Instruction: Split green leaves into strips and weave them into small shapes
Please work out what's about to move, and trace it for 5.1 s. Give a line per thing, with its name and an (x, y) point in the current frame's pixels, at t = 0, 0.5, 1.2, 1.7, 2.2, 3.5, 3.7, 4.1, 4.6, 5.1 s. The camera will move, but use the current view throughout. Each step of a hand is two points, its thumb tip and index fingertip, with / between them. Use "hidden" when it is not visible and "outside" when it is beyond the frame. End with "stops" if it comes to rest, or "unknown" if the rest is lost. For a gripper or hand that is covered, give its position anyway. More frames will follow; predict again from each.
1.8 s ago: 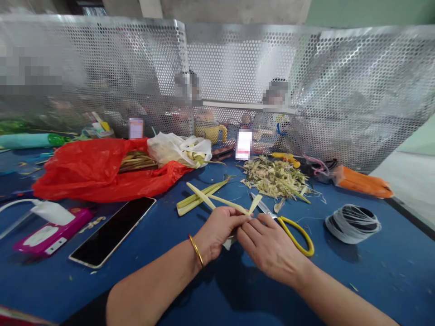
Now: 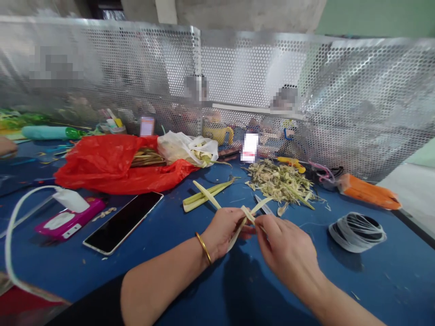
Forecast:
pale green woven leaf strips: (247, 215) (247, 210) (254, 216) (246, 210) (258, 218) (255, 219) (255, 219) (255, 220) (262, 235) (268, 240)
left hand: (254, 215)/(255, 220) (258, 214)/(257, 213) (262, 219)/(261, 215) (251, 209)/(244, 203) (263, 221)/(261, 220) (254, 223)/(248, 217) (255, 224)/(248, 218) (257, 226)/(250, 216) (260, 240)/(259, 247) (276, 237)/(266, 250)
right hand: (262, 225)/(258, 228) (257, 229)/(248, 224) (258, 212)/(261, 220) (257, 225)/(246, 225) (264, 214)/(265, 221) (258, 217)/(264, 228) (257, 220)/(265, 230) (255, 219)/(261, 226) (258, 220)/(263, 227) (270, 200)/(267, 211)

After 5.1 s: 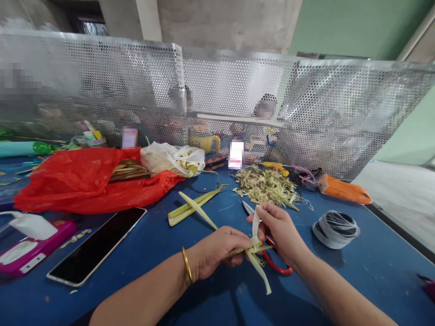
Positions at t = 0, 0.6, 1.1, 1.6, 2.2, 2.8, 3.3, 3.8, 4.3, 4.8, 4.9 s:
pale green woven leaf strips: (255, 246) (253, 248) (242, 229) (237, 221) (238, 219) (236, 219) (237, 221) (248, 247) (243, 233) stops
left hand: (261, 243)/(252, 258) (258, 253)/(243, 258) (250, 230)/(245, 239) (249, 229)/(243, 234) (249, 222)/(245, 227) (244, 217)/(241, 220) (243, 220)/(241, 226) (257, 246)/(248, 261) (250, 222)/(243, 241) (249, 232)/(247, 240) (249, 230)/(246, 239)
right hand: (254, 206)/(254, 217) (252, 209)/(250, 218) (251, 219)/(251, 226) (229, 255)/(229, 253) (236, 258)/(234, 258) (240, 238)/(237, 227) (244, 232)/(249, 246) (244, 230)/(251, 238) (253, 222)/(247, 225) (253, 225)/(257, 232) (254, 223)/(256, 229)

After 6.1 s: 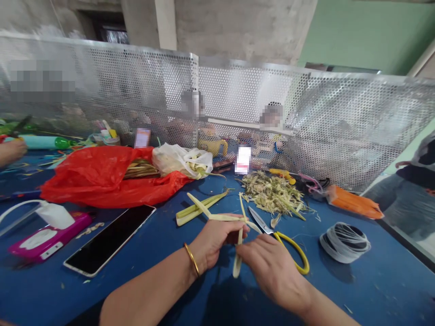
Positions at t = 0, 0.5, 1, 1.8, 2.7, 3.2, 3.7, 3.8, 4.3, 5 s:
pale green woven leaf strips: (241, 223) (245, 223) (248, 229) (256, 253) (256, 241) (249, 231) (256, 238) (260, 242) (265, 244) (252, 241)
left hand: (247, 226)/(246, 222) (251, 224)/(248, 228) (251, 215)/(253, 234) (264, 253)/(261, 268) (262, 239)/(261, 250) (254, 227)/(256, 234) (259, 236)/(265, 239) (265, 252)/(271, 243) (265, 247)/(265, 251) (259, 234)/(259, 238)
right hand: (247, 257)/(241, 256) (252, 234)/(259, 251) (262, 216)/(255, 227) (258, 226)/(256, 231) (263, 225)/(263, 235) (253, 236)/(252, 234) (263, 226)/(259, 229) (262, 226)/(262, 233) (265, 227)/(266, 237) (262, 234)/(261, 240)

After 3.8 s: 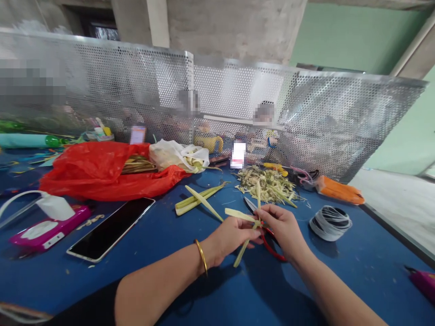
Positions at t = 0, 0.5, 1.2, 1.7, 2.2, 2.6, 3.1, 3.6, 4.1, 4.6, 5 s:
pale green woven leaf strips: (255, 223) (260, 224) (248, 223) (249, 237) (244, 218) (243, 217) (251, 218) (240, 212) (254, 222) (245, 214) (248, 220)
left hand: (260, 231)/(266, 224) (260, 225)/(260, 230) (254, 215)/(254, 221) (258, 227)/(255, 245) (250, 216)/(253, 219) (256, 220)/(253, 222) (255, 219)/(255, 219) (240, 211)/(238, 208) (252, 225)/(257, 225) (246, 217)/(241, 211) (250, 226)/(244, 217)
right hand: (257, 209)/(257, 216) (260, 209)/(261, 219) (257, 216)/(256, 222) (257, 212)/(258, 220) (250, 223)/(246, 226) (242, 235)/(238, 236) (256, 217)/(256, 223) (248, 225)/(238, 223) (256, 214)/(259, 224) (256, 215)/(254, 214) (253, 215)/(253, 220)

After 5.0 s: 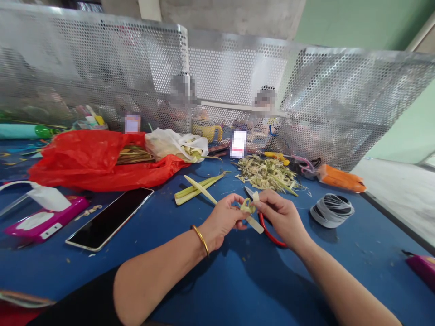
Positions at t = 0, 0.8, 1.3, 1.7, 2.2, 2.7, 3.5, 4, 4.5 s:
pale green woven leaf strips: (249, 208) (250, 213) (257, 224) (256, 227) (249, 216) (248, 212) (247, 206) (248, 201) (249, 205)
left hand: (251, 214)/(245, 206) (252, 218)/(247, 210) (258, 233)/(260, 236) (271, 233)/(264, 242) (261, 217)/(259, 225) (256, 214)/(257, 220) (258, 204)/(253, 210) (254, 198)/(251, 208) (256, 204)/(248, 211)
right hand: (254, 203)/(254, 209) (253, 208)/(256, 213) (255, 204)/(259, 213) (252, 205)/(256, 213) (255, 200)/(257, 208) (262, 198)/(262, 201) (243, 229)/(239, 233) (252, 206)/(254, 216) (258, 195)/(257, 207)

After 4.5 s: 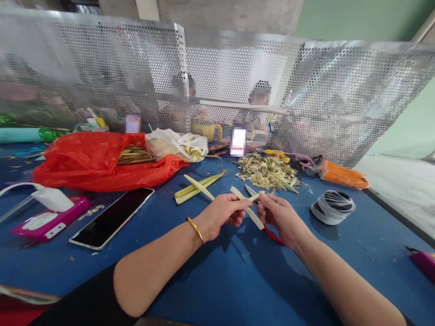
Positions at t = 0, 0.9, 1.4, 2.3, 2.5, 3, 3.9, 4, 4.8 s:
pale green woven leaf strips: (247, 203) (255, 218) (255, 227) (248, 210) (244, 201) (246, 205) (241, 198) (242, 199) (255, 221)
left hand: (255, 201)/(247, 209) (263, 215)/(258, 227) (262, 223)/(263, 236) (255, 205)/(253, 216) (250, 198)/(250, 208) (260, 210)/(256, 209) (250, 199)/(245, 203) (249, 197)/(245, 204) (261, 216)/(258, 227)
right hand: (257, 193)/(256, 205) (258, 197)/(258, 199) (256, 198)/(257, 207) (258, 196)/(262, 204) (251, 213)/(245, 209) (243, 227)/(244, 236) (251, 209)/(255, 222) (252, 206)/(256, 220) (260, 195)/(262, 189)

